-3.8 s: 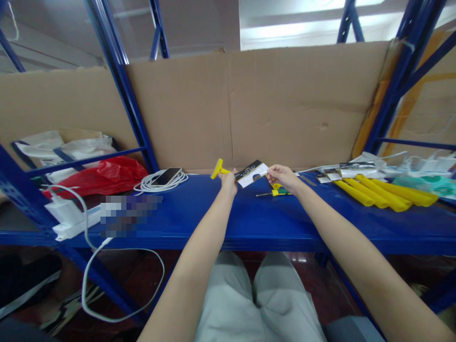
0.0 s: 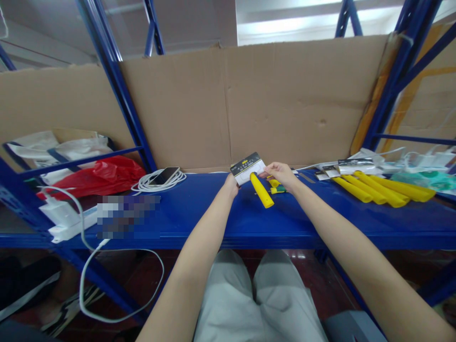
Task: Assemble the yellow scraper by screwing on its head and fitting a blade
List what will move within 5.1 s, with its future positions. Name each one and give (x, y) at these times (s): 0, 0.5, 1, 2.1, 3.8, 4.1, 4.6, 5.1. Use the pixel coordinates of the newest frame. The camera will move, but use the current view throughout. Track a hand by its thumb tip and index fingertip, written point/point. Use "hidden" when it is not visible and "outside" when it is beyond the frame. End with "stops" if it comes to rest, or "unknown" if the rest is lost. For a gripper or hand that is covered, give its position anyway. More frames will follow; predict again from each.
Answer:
yellow scraper: (259, 187) (265, 190) (269, 187) (271, 186) hidden (361, 185) stops
black and white packaging sleeve: (247, 168) (249, 167) (252, 168) (252, 171) hidden (333, 169) stops
yellow scraper handle: (274, 183) (274, 183) (274, 183) (274, 183) (274, 183) (274, 183) (265, 180) (260, 181)
left hand: (242, 164)/(248, 165) (232, 160)/(242, 163) (243, 168)/(241, 170) (242, 173)/(234, 164) (246, 176)/(243, 169) (253, 183)/(261, 182) (255, 186)/(262, 181) (260, 189)/(261, 181)
right hand: (262, 168)/(265, 171) (264, 168)/(267, 170) (266, 167)/(270, 168) (262, 186)/(255, 177) unknown

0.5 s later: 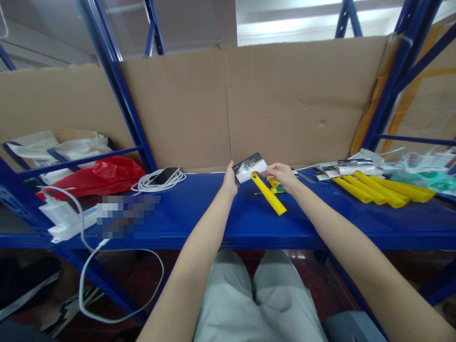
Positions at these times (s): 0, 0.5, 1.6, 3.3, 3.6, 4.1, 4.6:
yellow scraper: (265, 190) (269, 187) (271, 187) hidden (361, 185) stops
black and white packaging sleeve: (249, 167) (252, 168) (252, 172) hidden (333, 169) stops
yellow scraper handle: (274, 182) (274, 182) (274, 182) (274, 182) (274, 182) (263, 180) (258, 182)
left hand: (232, 160)/(242, 163) (243, 168)/(241, 170) (242, 173)/(234, 164) (246, 176)/(243, 169) (253, 184)/(260, 183) (255, 187)/(262, 181) (260, 189)/(261, 181)
right hand: (264, 168)/(267, 170) (266, 167)/(270, 168) (262, 186)/(255, 177) unknown

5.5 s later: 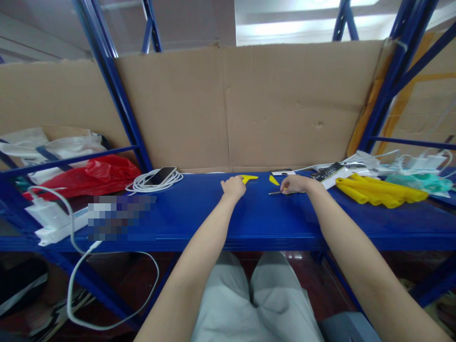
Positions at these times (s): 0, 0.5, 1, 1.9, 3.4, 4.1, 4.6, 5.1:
yellow scraper handle: (242, 181) (243, 184) (243, 186) (243, 191) stops
green and yellow screwdriver: (288, 192) (303, 191) (308, 189) stops
metal scraper blade: (303, 178) (303, 178) (303, 178) (302, 179) (302, 178) (283, 170) (287, 195) (287, 195)
left hand: (243, 183)/(244, 183) (240, 185)/(241, 183) (247, 188)/(244, 181) (246, 192)/(248, 185) (249, 192)/(253, 185) stops
right hand: (282, 192)/(278, 193) (301, 189)/(297, 191) (299, 177)/(305, 180) (297, 179)/(310, 178) (302, 180)/(309, 177) (280, 166)/(275, 164) (273, 179)/(271, 179) (285, 196)/(285, 192)

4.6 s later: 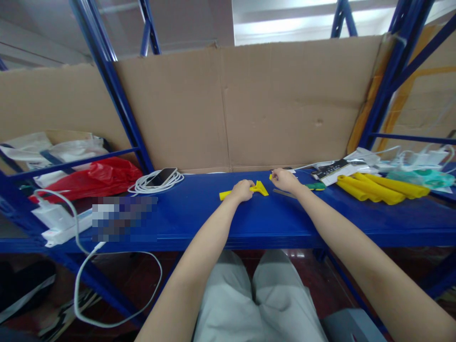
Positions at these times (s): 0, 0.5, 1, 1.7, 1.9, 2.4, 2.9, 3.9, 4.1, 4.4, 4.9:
metal scraper blade: (286, 193) (286, 193) (287, 193) (287, 192) (285, 191) (275, 194) (274, 196) (270, 193) (271, 185) (267, 186) (265, 184)
left hand: (252, 191)/(254, 185) (252, 192)/(254, 185) (252, 192)/(254, 185) (252, 192)/(254, 186) (252, 192)/(254, 185) (261, 189)/(264, 183) (259, 188)/(262, 190) (257, 184)/(258, 185) (255, 191)/(256, 182) stops
right hand: (273, 178)/(271, 178) (285, 195)/(285, 191) (287, 193)/(285, 187) (287, 189)/(287, 194) (286, 188)/(286, 193) (276, 189)/(275, 191) (274, 190)/(273, 194) (271, 192)/(272, 194) (274, 186)/(276, 188) (266, 186)/(273, 189) (265, 184)/(270, 187)

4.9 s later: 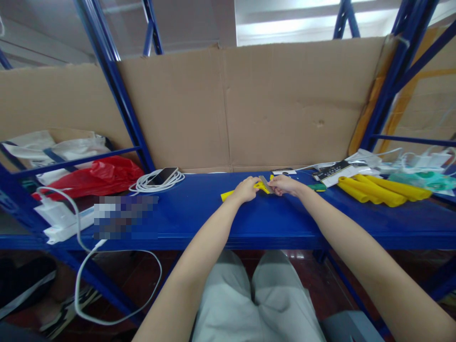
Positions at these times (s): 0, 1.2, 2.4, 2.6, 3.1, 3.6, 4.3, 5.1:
left hand: (256, 189)/(260, 181) (255, 186)/(263, 181) (264, 188)/(271, 181) (262, 187)/(269, 180) (260, 187)/(265, 181) stops
right hand: (266, 184)/(270, 187) (263, 183)/(266, 186) (269, 177)/(271, 179) (278, 176)/(276, 179) (274, 184)/(277, 183) (278, 185)/(276, 183) (276, 183)/(276, 182) (283, 170)/(279, 168)

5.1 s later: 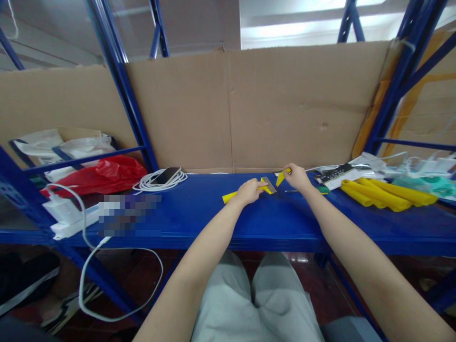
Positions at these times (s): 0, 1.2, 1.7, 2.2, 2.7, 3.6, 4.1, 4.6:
yellow scraper head plate: (281, 177) (282, 177) (278, 175) (269, 184) (268, 186) stops
right hand: (285, 172)/(282, 170) (282, 179)/(282, 182) (276, 173)/(281, 178) (264, 181)/(273, 185) (265, 181)/(272, 187) (264, 181)/(265, 185) stops

